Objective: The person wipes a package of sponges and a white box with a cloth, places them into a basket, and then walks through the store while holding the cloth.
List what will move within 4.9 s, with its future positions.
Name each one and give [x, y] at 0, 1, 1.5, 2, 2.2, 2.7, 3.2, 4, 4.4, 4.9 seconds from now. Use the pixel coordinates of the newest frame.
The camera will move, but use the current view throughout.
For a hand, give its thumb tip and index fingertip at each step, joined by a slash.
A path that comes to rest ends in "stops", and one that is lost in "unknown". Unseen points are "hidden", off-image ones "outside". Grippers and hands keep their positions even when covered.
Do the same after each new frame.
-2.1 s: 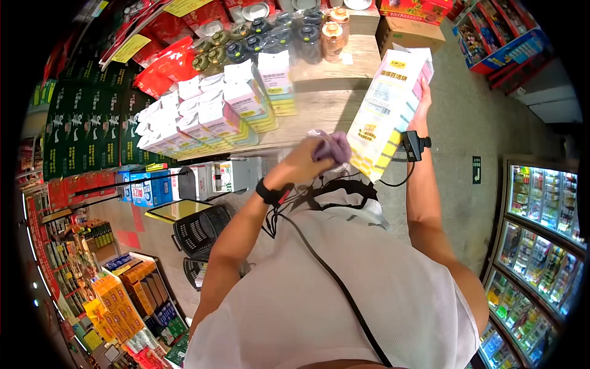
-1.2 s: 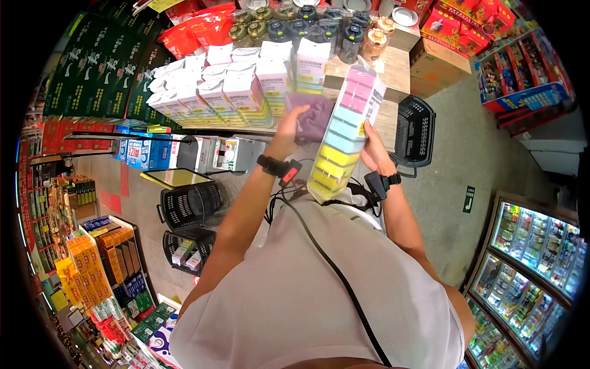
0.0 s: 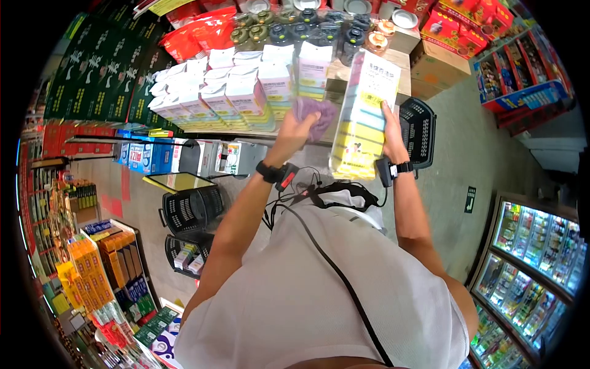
purple cloth: [316, 117] [350, 101] [329, 114] [363, 128] [359, 160] [331, 130] [317, 93] [340, 136] [325, 54] [340, 127]
pack of multicolored sponges: [365, 115] [365, 129] [387, 123] [369, 117] [383, 117] [362, 112] [358, 115] [404, 102] [342, 126] [390, 109]
left hand: [317, 112]/[318, 109] [357, 121]/[356, 107] [327, 110]/[332, 105] [366, 156]/[376, 141] [359, 179]/[367, 165] [335, 128]/[338, 123] [317, 88]/[319, 83] [340, 138]/[343, 131] [336, 66]/[329, 57] [344, 130]/[345, 128]
right hand: [383, 101]/[375, 98] [390, 110]/[361, 110] [409, 111]/[386, 106] [387, 109]/[362, 108] [400, 108]/[380, 105] [383, 111]/[369, 104] [372, 123]/[361, 116] [416, 108]/[404, 102] [352, 123]/[350, 117] [387, 120]/[399, 102]

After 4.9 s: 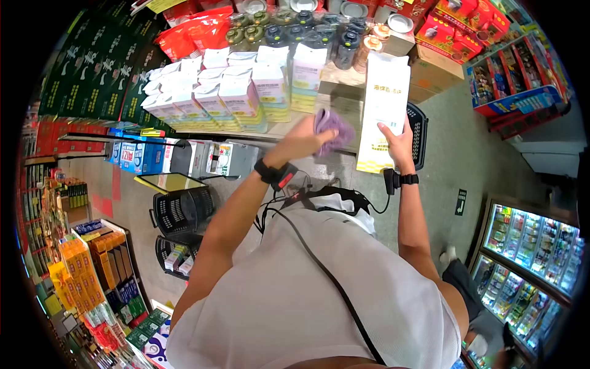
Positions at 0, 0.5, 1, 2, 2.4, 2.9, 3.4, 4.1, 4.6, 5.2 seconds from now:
purple cloth: [333, 130] [318, 70] [304, 82] [303, 92] [310, 98] [329, 102] [319, 133] [322, 150] [303, 144] [283, 138]
pack of multicolored sponges: [383, 113] [339, 119] [343, 127] [346, 129] [377, 119] [392, 99] [388, 90] [378, 93] [264, 108] [304, 147]
left hand: [337, 133]/[339, 131] [340, 82]/[331, 69] [310, 81]/[306, 77] [313, 91]/[308, 99] [316, 86]/[315, 85] [345, 125]/[338, 115] [324, 134]/[320, 132] [324, 147]/[320, 144] [274, 117]/[274, 112] [288, 138]/[289, 137]
right hand: [380, 123]/[392, 106] [340, 142]/[357, 104] [355, 157]/[362, 122] [361, 159]/[359, 130] [374, 134]/[395, 113] [394, 92]/[391, 93] [412, 83]/[395, 70] [389, 88]/[383, 84] [289, 147]/[289, 116] [306, 166]/[303, 141]

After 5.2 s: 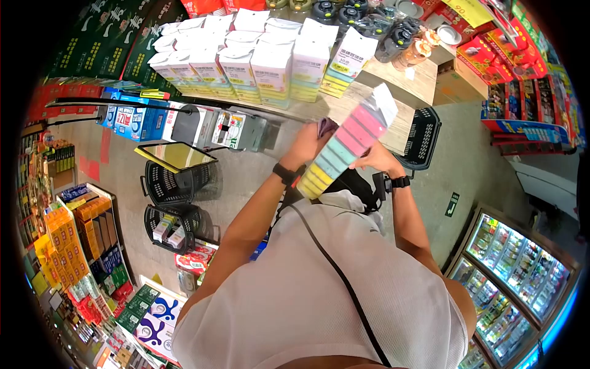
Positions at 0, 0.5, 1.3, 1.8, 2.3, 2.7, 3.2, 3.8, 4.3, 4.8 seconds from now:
purple cloth: [326, 128] [296, 108] [271, 144] [265, 143] [264, 144] [265, 144] [268, 141] [267, 145] [262, 152] [257, 160]
pack of multicolored sponges: [348, 143] [377, 84] [347, 67] [348, 71] [344, 68] [344, 67] [342, 66] [344, 68] [346, 69] [347, 65]
left hand: [333, 129]/[332, 128] [296, 95]/[295, 102] [263, 133]/[269, 139] [257, 133]/[263, 139] [256, 133]/[261, 138] [258, 133]/[263, 138] [262, 130]/[269, 139] [261, 136]/[266, 139] [254, 142]/[259, 146] [250, 150]/[253, 152]
right hand: [351, 165]/[348, 136] [367, 97]/[372, 90] [341, 88]/[353, 82] [345, 91]/[353, 85] [339, 88]/[348, 81] [339, 82]/[353, 69] [338, 84]/[347, 72] [334, 88]/[343, 79] [325, 101]/[338, 102] [274, 80]/[274, 64]

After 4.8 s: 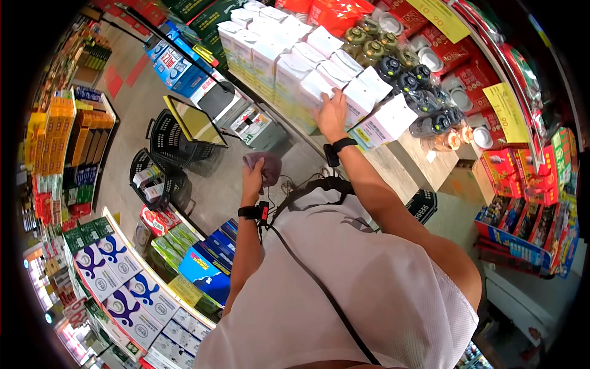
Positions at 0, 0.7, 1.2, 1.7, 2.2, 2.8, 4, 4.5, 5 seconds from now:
purple cloth: [265, 168] [272, 162] [299, 154] [294, 158] [287, 162] [278, 159] stops
pack of multicolored sponges: [313, 98] [326, 117] [413, 176] [406, 146] [402, 141] [402, 144] [404, 142] [404, 147] [404, 147]
left hand: [263, 157]/[264, 159] [270, 149]/[271, 155] [303, 141]/[301, 145] [294, 144]/[294, 148] [288, 148]/[289, 154] [280, 147]/[282, 152] [276, 147]/[278, 154] [280, 149]/[283, 152] [282, 149]/[284, 153]
right hand: [315, 107]/[323, 94] [344, 123]/[357, 98] [431, 185]/[445, 164] [418, 152]/[432, 137] [415, 145]/[426, 128] [413, 144]/[430, 128] [412, 146]/[432, 133] [413, 153]/[431, 140] [412, 147]/[431, 138]

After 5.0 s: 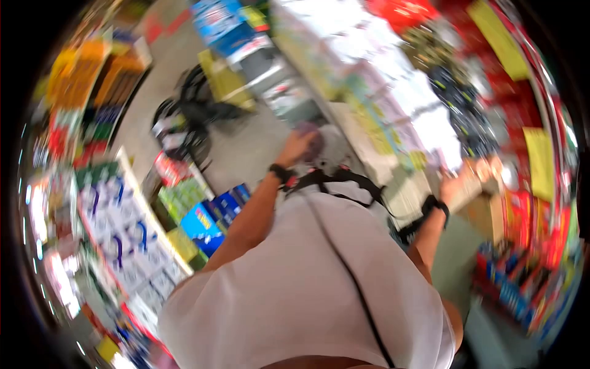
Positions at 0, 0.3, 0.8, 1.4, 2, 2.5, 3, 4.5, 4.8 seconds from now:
purple cloth: [310, 141] [307, 140] [305, 141] [309, 142] [283, 147] [266, 156] [241, 165] [148, 167] [149, 173]
pack of multicolored sponges: [433, 161] [432, 157] [431, 161] [416, 167] [358, 90] [360, 90] [340, 75] stops
left hand: [315, 131]/[315, 135] [310, 131]/[311, 136] [308, 132]/[310, 137] [313, 131]/[312, 138] [281, 136]/[283, 142] [262, 145]/[264, 146] [237, 155]/[240, 155] [145, 165]/[148, 165] [147, 170]/[151, 171]
right hand: [442, 163]/[462, 160] [442, 162]/[462, 155] [439, 171]/[462, 163] [424, 175]/[439, 151] [364, 94]/[383, 72] [367, 93]/[376, 77] [298, 117]/[304, 95] [152, 136]/[156, 131] [161, 142]/[165, 143]

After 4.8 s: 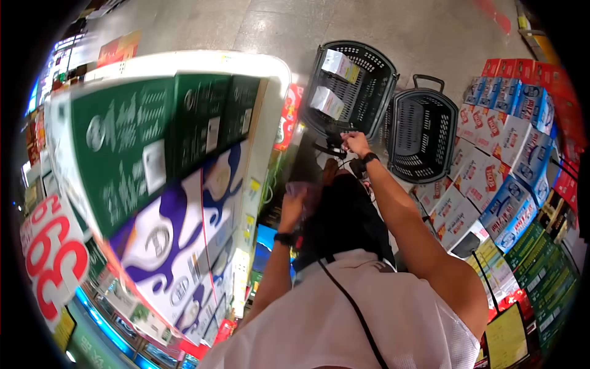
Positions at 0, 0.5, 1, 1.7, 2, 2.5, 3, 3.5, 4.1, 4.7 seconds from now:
purple cloth: [303, 196] [296, 205] [304, 176] [456, 285] [447, 312] [429, 345] [423, 344] [374, 342] [365, 348] outside
pack of multicolored sponges: [327, 102] [328, 103] [362, 129] [431, 295] [444, 311] [422, 337] [385, 367] [353, 354] [348, 354] [352, 368]
left hand: [305, 188]/[307, 189] [295, 198]/[295, 199] [304, 164]/[306, 163] [454, 297]/[458, 285] [456, 315]/[448, 306] [416, 349]/[424, 346] [426, 349]/[424, 341] [372, 345]/[371, 339] [363, 350]/[362, 347] outside
right hand: [341, 131]/[341, 137] [321, 105]/[324, 109] [387, 144]/[384, 150] [467, 300]/[459, 294] [463, 321]/[456, 317] [430, 349]/[427, 343] outside outside/[347, 367] [349, 358]/[345, 354] outside

